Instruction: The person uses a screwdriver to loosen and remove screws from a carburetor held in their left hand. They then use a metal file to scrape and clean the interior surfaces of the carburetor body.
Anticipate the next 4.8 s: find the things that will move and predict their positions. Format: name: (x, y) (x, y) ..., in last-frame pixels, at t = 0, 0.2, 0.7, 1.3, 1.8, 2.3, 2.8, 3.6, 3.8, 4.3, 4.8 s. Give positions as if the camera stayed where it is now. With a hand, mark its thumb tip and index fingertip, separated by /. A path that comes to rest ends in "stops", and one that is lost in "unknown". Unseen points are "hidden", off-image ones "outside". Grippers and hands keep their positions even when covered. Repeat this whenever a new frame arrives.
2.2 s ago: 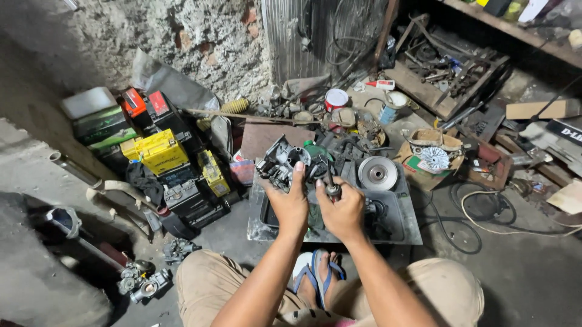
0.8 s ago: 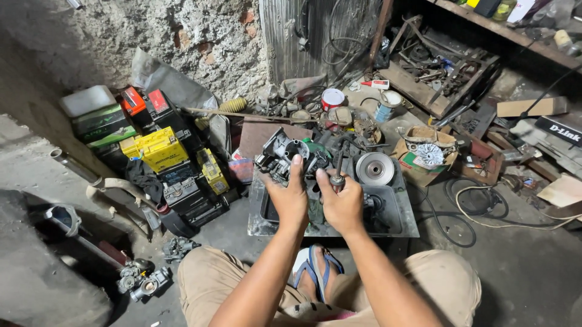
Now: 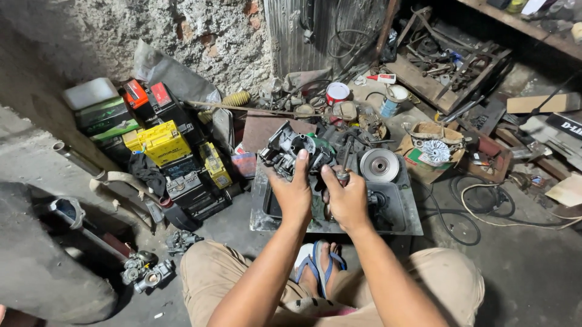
silver and black carburetor: (293, 153) (293, 151) (295, 151) (295, 152) (295, 151) (296, 149) (300, 149) (291, 178) (298, 182) (286, 171) (251, 168)
screwdriver with stars-and-stripes handle: (343, 174) (347, 173) (351, 177) (346, 176) (346, 172) (349, 171) (366, 202) (386, 220) (383, 215) (369, 200) (343, 196)
left hand: (307, 149)/(272, 146) (306, 149)/(273, 147) (303, 148)/(272, 146) (308, 146)/(274, 148) (305, 145)/(275, 147) (311, 143)/(274, 146) (312, 145)/(276, 147) (301, 175)/(278, 179) (311, 180)/(295, 182) (292, 169)/(278, 170) (245, 156)/(250, 165)
right hand: (324, 171)/(322, 179) (322, 176)/(327, 171) (322, 177)/(329, 171) (325, 173)/(324, 177) (322, 172)/(324, 175) (329, 167)/(327, 181) (330, 178)/(334, 172) (371, 198)/(375, 203) (372, 197)/(379, 197) (365, 194)/(373, 194) (300, 212)/(304, 198)

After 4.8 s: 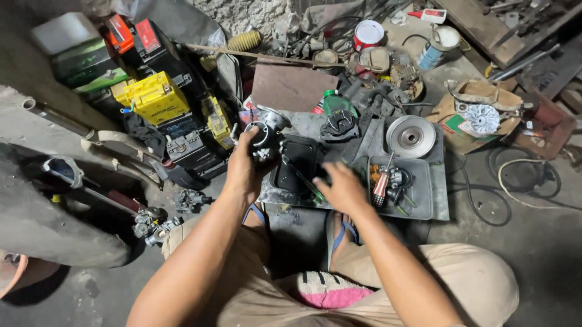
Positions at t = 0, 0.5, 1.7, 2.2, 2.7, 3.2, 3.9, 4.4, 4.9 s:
silver and black carburetor: (266, 136) (257, 130) (259, 117) (250, 115) (255, 115) (248, 118) (245, 118) (246, 121) (251, 124)
slim dark green-handled brush: (306, 184) (303, 170) (312, 123) (305, 118) (306, 120) (302, 124) (298, 123) (306, 132) (296, 133)
left hand: (258, 123)/(264, 131) (251, 123)/(258, 128) (287, 130)/(239, 102) (273, 138)/(221, 84) (281, 144)/(226, 78) (275, 129)/(233, 98) (236, 119)/(239, 119) (228, 111)/(247, 115) (226, 108)/(250, 116)
right hand: (317, 182)/(324, 166) (319, 191)/(319, 183) (323, 134)/(330, 127) (322, 132)/(327, 123) (322, 133)/(321, 123) (315, 135)/(313, 129) (318, 135)/(318, 132) (313, 140)/(317, 137) (315, 145)/(315, 143)

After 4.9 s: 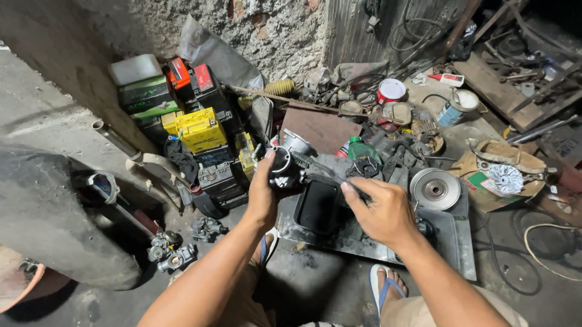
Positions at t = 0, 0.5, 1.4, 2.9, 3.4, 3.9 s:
slim dark green-handled brush: (331, 174) (335, 176) (340, 167) (345, 168) (343, 169) (345, 164)
left hand: (270, 146)/(287, 154) (257, 149)/(296, 169) (254, 155)/(302, 171) (267, 152)/(298, 157) (273, 151)/(300, 154) (314, 166)/(272, 141)
right hand: (347, 186)/(347, 184) (346, 184)/(352, 182) (357, 175)/(357, 168) (357, 178)/(359, 168) (348, 179)/(353, 171) (358, 178)/(362, 173)

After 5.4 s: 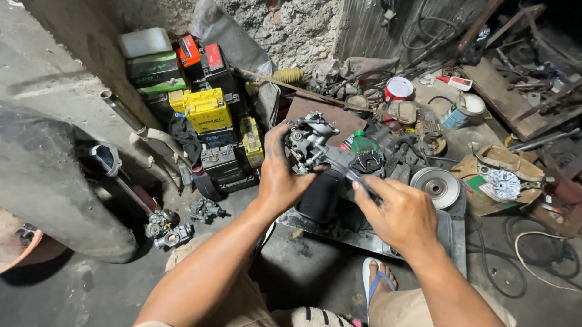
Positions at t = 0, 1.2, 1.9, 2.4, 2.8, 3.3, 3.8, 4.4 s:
slim dark green-handled brush: (350, 174) (349, 174) (354, 163) (358, 163) (356, 160) (361, 161) stops
right hand: (358, 190)/(365, 184) (365, 192)/(363, 188) (374, 187)/(373, 180) (369, 180)/(368, 169) (369, 175)/(368, 165) (373, 174)/(371, 164) (374, 175)/(371, 165) (376, 178)/(375, 170)

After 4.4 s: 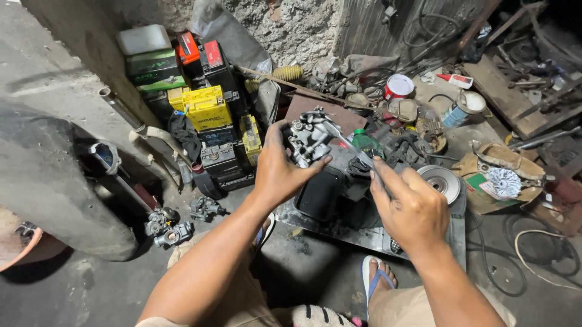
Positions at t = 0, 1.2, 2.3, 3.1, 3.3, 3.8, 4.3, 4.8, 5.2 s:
slim dark green-handled brush: (361, 155) (369, 151) (367, 148) (359, 149) (364, 151) (376, 149) (372, 148) stops
left hand: (324, 164)/(292, 126) (313, 127)/(290, 134) (312, 124)/(316, 131) (323, 150)/(280, 120) (328, 152)/(284, 120) (322, 136)/(314, 133) (319, 135)/(301, 126) (293, 125)/(302, 130) (305, 123)/(314, 129)
right hand: (374, 174)/(374, 166) (381, 166)/(376, 154) (381, 167)/(374, 150) (373, 169)/(366, 152) (375, 166)/(372, 151) (387, 164)/(382, 150) (383, 165)/(380, 148) (377, 167)/(374, 153) (380, 167)/(375, 151)

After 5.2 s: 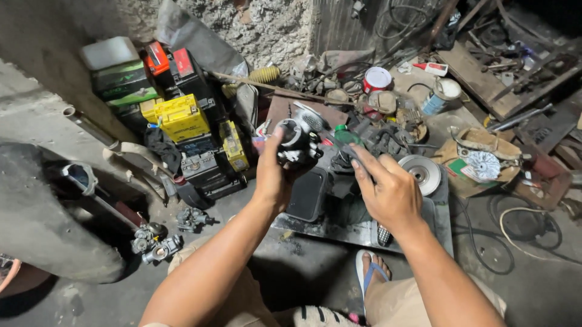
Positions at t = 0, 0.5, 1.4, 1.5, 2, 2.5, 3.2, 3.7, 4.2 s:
silver and black carburetor: (296, 141) (296, 131) (294, 145) (298, 144) (298, 137) (303, 142) (314, 149) stops
slim dark green-handled brush: (344, 146) (337, 151) (334, 167) (339, 153) (344, 157) (346, 153) (352, 151) (350, 151) (365, 152)
left hand: (280, 125)/(291, 130) (281, 123)/(288, 126) (311, 170)/(277, 127) (316, 169)/(280, 126) (321, 154)/(277, 120) (317, 165)/(286, 120) (321, 176)/(299, 125) (323, 174)/(296, 125) (324, 176)/(297, 129)
right hand: (357, 163)/(350, 147) (352, 169)/(344, 156) (345, 180)/(346, 170) (354, 169)/(351, 156) (356, 173)/(355, 167) (359, 172)/(359, 162) (365, 166)/(362, 155) (371, 165)/(364, 153) (381, 164)/(381, 158)

